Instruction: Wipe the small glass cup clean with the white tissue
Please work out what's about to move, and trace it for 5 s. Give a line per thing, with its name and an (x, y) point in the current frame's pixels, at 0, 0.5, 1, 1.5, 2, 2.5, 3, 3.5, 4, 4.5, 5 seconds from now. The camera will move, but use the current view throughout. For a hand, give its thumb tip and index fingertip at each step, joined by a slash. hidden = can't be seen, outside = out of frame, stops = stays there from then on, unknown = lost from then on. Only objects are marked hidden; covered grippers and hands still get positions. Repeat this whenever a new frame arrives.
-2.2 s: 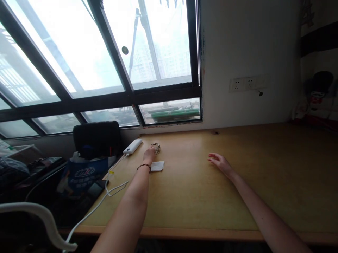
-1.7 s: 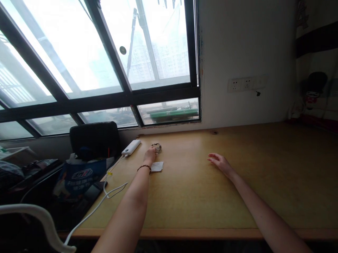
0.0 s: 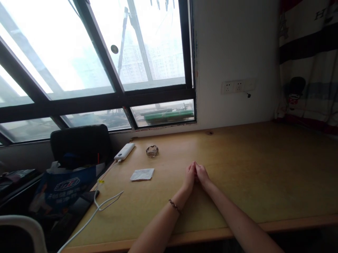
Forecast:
white tissue: (143, 174) (143, 174) (143, 174) (143, 174) (143, 174) (143, 174) (143, 174) (141, 174) (190, 170) (190, 163) (191, 159)
right hand: (194, 161)/(194, 170) (193, 163)/(189, 170) (193, 164)/(189, 168) (194, 164)/(192, 169) (194, 165)/(193, 169) (193, 165)/(191, 168) (194, 165)/(191, 168) (195, 163)/(193, 167) (195, 169)/(192, 169) (198, 160)/(199, 156) (198, 160)/(196, 160)

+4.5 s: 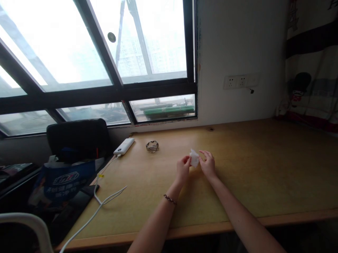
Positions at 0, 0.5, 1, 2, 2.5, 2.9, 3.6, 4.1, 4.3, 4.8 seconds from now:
small glass cup: (152, 146) (152, 146) (152, 146) (152, 146) (152, 146) (152, 146) (188, 152) (196, 156) (197, 157) (197, 163)
white tissue: (194, 158) (197, 154) (195, 157) (194, 158) (196, 157) (192, 161) (195, 159) (198, 166) (198, 166) (195, 159)
left hand: (192, 157)/(194, 158) (198, 162)/(198, 156) (189, 157)/(191, 157) (186, 156)/(187, 154) (178, 151)/(179, 151) (156, 151)/(155, 147) (189, 162)/(189, 159) (190, 155)/(188, 154) (189, 154)/(189, 156) (195, 165)/(196, 168)
right hand: (200, 155)/(200, 151) (199, 156)/(198, 155) (200, 155)/(198, 155) (202, 155)/(203, 153) (199, 157)/(199, 156) (196, 158)/(196, 161) (198, 153)/(196, 152) (202, 153)/(200, 152) (202, 153)/(200, 151) (202, 154)/(199, 154)

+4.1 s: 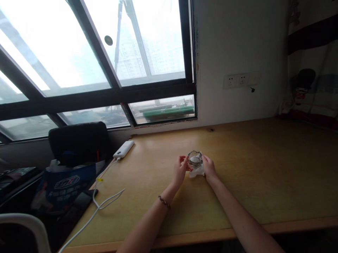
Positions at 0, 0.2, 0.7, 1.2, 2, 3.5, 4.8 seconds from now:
small glass cup: (195, 160) (195, 160) (196, 166) (185, 160) (186, 160) (192, 162) (194, 163)
white tissue: (197, 169) (197, 170) (195, 163) (192, 163) (192, 163) (197, 172) (198, 169)
left hand: (189, 158)/(187, 157) (189, 157)/(188, 159) (194, 169)/(195, 171) (189, 163)/(187, 161) (191, 166)/(186, 163) (197, 170)/(194, 163) (195, 169)/(195, 163)
right hand: (202, 156)/(200, 155) (202, 155)/(200, 153) (201, 157)/(199, 157) (197, 160)/(198, 155) (192, 163)/(191, 166) (198, 159)/(197, 168) (199, 158)/(199, 164)

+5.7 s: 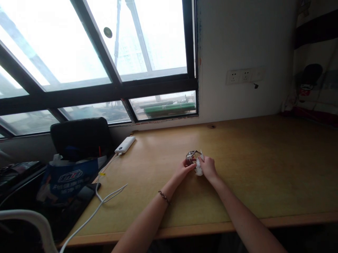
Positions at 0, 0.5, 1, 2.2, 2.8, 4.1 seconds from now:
white tissue: (199, 167) (197, 169) (196, 169) (196, 169) (196, 173) (198, 167)
left hand: (196, 164)/(196, 157) (192, 160)/(194, 163) (194, 163)/(195, 162) (193, 162)/(194, 162) (190, 160)/(192, 168) (184, 159)/(191, 167)
right hand: (199, 157)/(198, 161) (194, 161)/(196, 165) (194, 160)/(195, 165) (193, 158)/(194, 166) (193, 163)/(193, 166) (193, 159)/(196, 163)

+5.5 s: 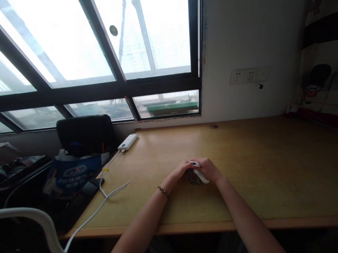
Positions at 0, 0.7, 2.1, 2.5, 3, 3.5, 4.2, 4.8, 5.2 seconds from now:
small glass cup: (193, 175) (199, 157) (197, 154) (194, 157) stops
white tissue: (200, 174) (202, 164) (198, 161) (195, 163) (194, 162) (192, 154) (195, 157) (192, 159) (188, 157)
left hand: (193, 166)/(193, 170) (201, 164)/(200, 156) (201, 163)/(198, 155) (195, 161)/(193, 155) (192, 160)/(191, 159) (189, 160)/(194, 156) (204, 170)/(203, 166) (207, 170)/(202, 165) (199, 165)/(199, 166)
right hand: (194, 166)/(191, 164) (202, 153)/(202, 158) (199, 156)/(202, 154) (199, 157)/(198, 156) (198, 156)/(201, 159) (199, 155)/(198, 161) (201, 153)/(200, 161) (201, 153)/(202, 160) (201, 154)/(199, 158)

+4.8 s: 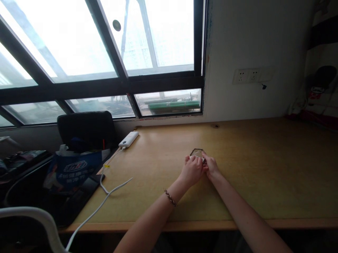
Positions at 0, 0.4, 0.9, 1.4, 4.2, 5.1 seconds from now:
white tissue: (193, 158) (190, 156) (191, 155) (189, 155) (187, 154) (197, 155)
left hand: (208, 169)/(203, 164) (200, 164)/(200, 165) (204, 166)/(203, 155) (204, 166)/(200, 164) (189, 151)/(192, 152) (209, 172)/(199, 152)

